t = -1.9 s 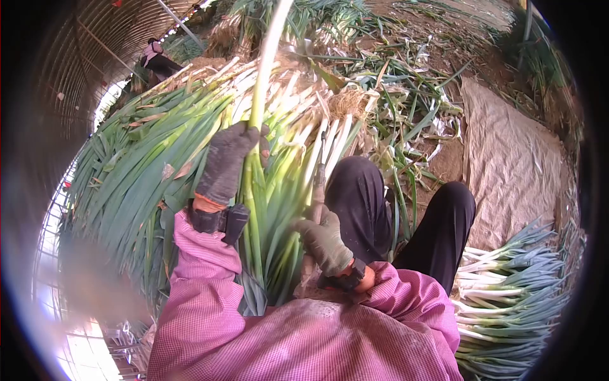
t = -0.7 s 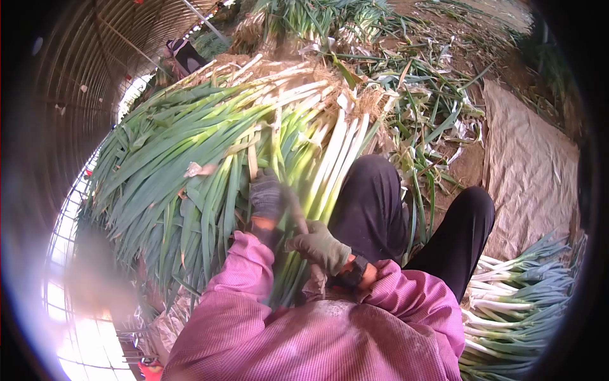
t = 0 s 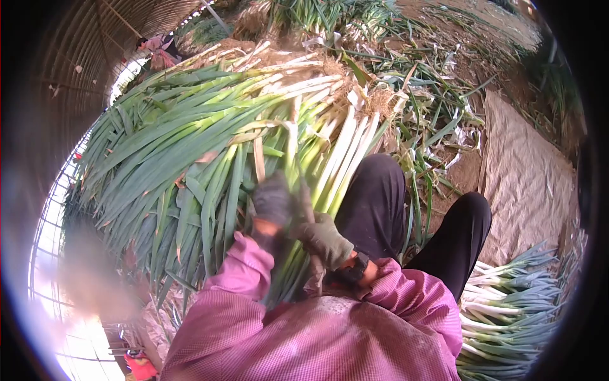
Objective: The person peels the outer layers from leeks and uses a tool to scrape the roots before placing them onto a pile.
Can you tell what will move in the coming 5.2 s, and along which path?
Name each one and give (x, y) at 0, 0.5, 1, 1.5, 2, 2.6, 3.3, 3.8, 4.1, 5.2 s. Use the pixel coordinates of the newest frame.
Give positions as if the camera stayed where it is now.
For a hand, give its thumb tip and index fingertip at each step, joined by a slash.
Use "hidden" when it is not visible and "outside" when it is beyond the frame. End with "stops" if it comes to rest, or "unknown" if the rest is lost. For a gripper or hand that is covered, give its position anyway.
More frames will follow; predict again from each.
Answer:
air nozzle peeling tool: (308, 211) (306, 216) (300, 214) (306, 181) (309, 176) (309, 205) (319, 203) (355, 181) (360, 180) (321, 196)
thick leek: (289, 176) (278, 237) (279, 230) (283, 226) (286, 220) (285, 203) (283, 241) (299, 126) (313, 134) hidden
left hand: (295, 192)/(279, 181) (278, 248)/(272, 236) (284, 217)/(279, 216) (277, 226)/(281, 221) (286, 229)/(278, 223) (285, 207)/(278, 206) (284, 243)/(285, 246) (314, 115)/(307, 111) (328, 122)/(318, 115) (307, 170)/(303, 164)
right hand: (293, 231)/(296, 227) (289, 238)/(293, 232) (283, 236)/(288, 228) (286, 194)/(298, 183) (291, 189)/(303, 183) (293, 223)/(300, 224) (300, 222)/(302, 217) (327, 202)/(335, 201) (327, 199)/(334, 195) (303, 216)/(305, 212)

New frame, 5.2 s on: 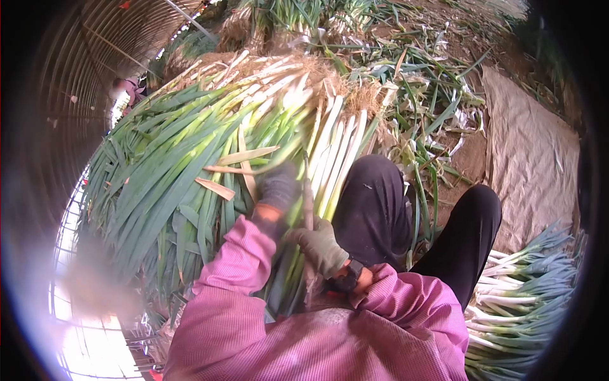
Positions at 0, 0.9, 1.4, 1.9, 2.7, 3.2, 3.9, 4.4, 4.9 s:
air nozzle peeling tool: (308, 210) (304, 221) (297, 225) (292, 232) (289, 217) (289, 217) (305, 243) (291, 224) (303, 212)
thin leek: (297, 181) (280, 216) (266, 251) (262, 273) (258, 281) (253, 310) (159, 356) hidden hidden
left hand: (296, 182)/(291, 176) (281, 215)/(274, 208) (267, 262)/(264, 252) (259, 269)/(265, 269) (262, 296)/(253, 290) (256, 325)/(251, 320) (155, 342)/(152, 350) (282, 283)/(271, 266) (315, 262)/(318, 253)
right hand: (290, 233)/(294, 228) (286, 242)/(290, 236) (281, 249)/(287, 242) (277, 259)/(282, 251) (263, 217)/(289, 180) (370, 95)/(376, 89) (312, 230)/(297, 193) (303, 217)/(304, 193) (291, 232)/(291, 223)

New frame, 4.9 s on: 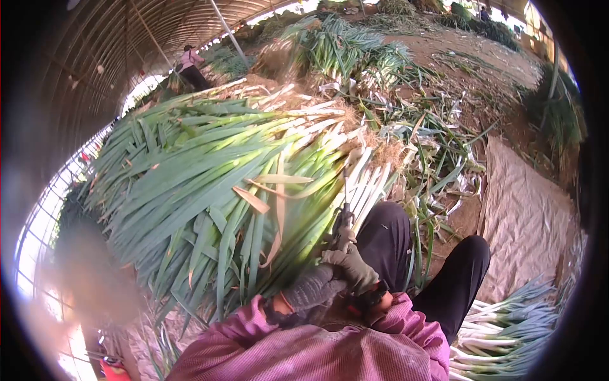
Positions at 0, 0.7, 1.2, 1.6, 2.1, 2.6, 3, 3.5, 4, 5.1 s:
air nozzle peeling tool: (344, 233) (335, 242) (340, 244) (345, 238) (335, 243) (321, 244) (318, 233) (353, 233) (340, 238) (323, 247)
leek: hidden (313, 190) (318, 197) (319, 203) (287, 264) (278, 294) (274, 293) (307, 249) hidden hidden
left hand: (336, 282)/(340, 275) (312, 195)/(303, 186) (319, 202)/(311, 192) (319, 208)/(310, 201) (284, 274)/(276, 262) (276, 295)/(278, 295) (265, 295)/(276, 297) (298, 255)/(299, 248) (295, 190)/(291, 182) (295, 253)/(287, 242)
right hand: (328, 250)/(324, 244) (314, 262)/(316, 259) (319, 262)/(321, 264) (322, 254)/(322, 254) (314, 261)/(315, 261) (303, 263)/(309, 262) (301, 252)/(306, 250) (327, 249)/(331, 248) (316, 253)/(318, 252) (301, 262)/(303, 260)

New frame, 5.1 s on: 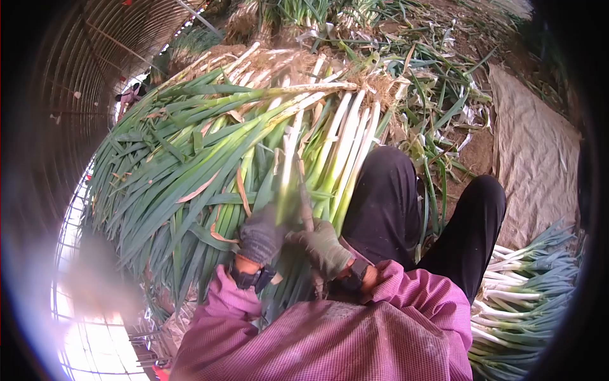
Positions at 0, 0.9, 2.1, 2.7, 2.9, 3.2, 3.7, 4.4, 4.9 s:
air nozzle peeling tool: (307, 215) (299, 218) (328, 199) (313, 219) (317, 219) (320, 220) (318, 208) (312, 210) (315, 196)
leek: (281, 214) (270, 277) hidden hidden hidden hidden hidden hidden hidden
leek with dry outer skin: (243, 95) (243, 95) (231, 96) (287, 158) (307, 172) (309, 178) (307, 170) (280, 178) (273, 226)
left hand: (285, 224)/(274, 213) (280, 293)/(273, 281) (237, 105)/(232, 97) (285, 165)/(275, 157) (301, 176)/(292, 161) (303, 182)/(294, 165) (305, 185)/(290, 150) (296, 200)/(286, 171) (284, 257)/(269, 224)
right hand: (289, 235)/(294, 230) (284, 242)/(290, 238) (308, 220)/(317, 202) (294, 245)/(300, 237) (299, 241)/(302, 235) (302, 239)/(305, 236) (298, 225)/(301, 223) (296, 226)/(300, 220) (296, 212)/(300, 210)

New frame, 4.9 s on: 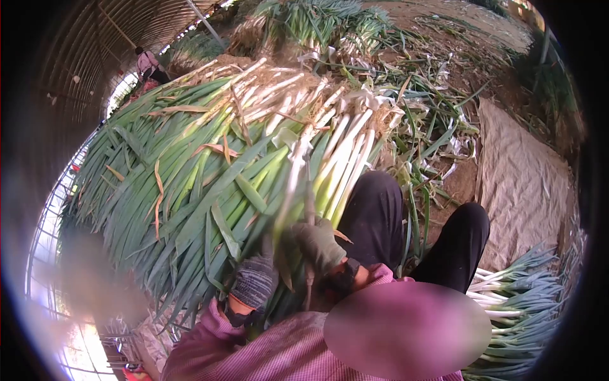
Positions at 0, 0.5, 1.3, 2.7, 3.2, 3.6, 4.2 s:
air nozzle peeling tool: (310, 211) (306, 206) (299, 188) (340, 207) (374, 186) (323, 220) (317, 216)
leek with dry outer skin: (277, 233) (272, 252) (260, 250) (290, 266) (366, 75) hidden hidden
left hand: (275, 267)/(263, 235) (276, 274)/(270, 245) (257, 270)/(263, 254) (286, 281)/(275, 251) (342, 106)/(335, 75) (287, 251)/(282, 233) (287, 159)/(284, 155)
right hand: (292, 225)/(294, 223) (291, 223)/(293, 222) (287, 211)/(290, 214) (319, 218)/(319, 221) (346, 204)/(345, 201) (304, 235)/(308, 236) (298, 232)/(301, 234)

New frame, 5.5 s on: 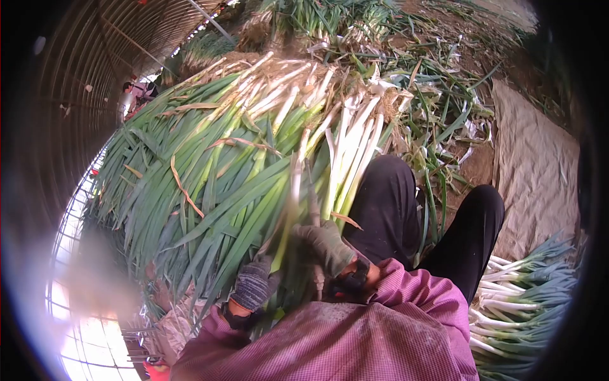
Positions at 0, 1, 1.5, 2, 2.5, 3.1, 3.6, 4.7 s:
air nozzle peeling tool: (314, 214) (304, 199) (302, 178) (307, 220) (311, 212) (351, 199) (319, 218) (303, 212)
leek: (278, 257) (277, 267) (267, 270) (285, 187) (278, 280) (304, 268) hidden hidden
leek: hidden hidden hidden hidden hidden hidden (287, 161) (283, 177)
left hand: (280, 273)/(269, 261) (273, 275)/(281, 276) (267, 269)/(276, 273) (281, 187)/(285, 191) (277, 287)/(277, 285) (305, 273)/(300, 270) (292, 175)/(286, 163) (281, 186)/(278, 181)
right hand: (294, 229)/(298, 229) (288, 213)/(296, 210) (291, 199)/(298, 180) (296, 237)/(296, 236) (301, 226)/(302, 231) (327, 214)/(329, 216) (299, 226)/(305, 224) (285, 223)/(291, 224)

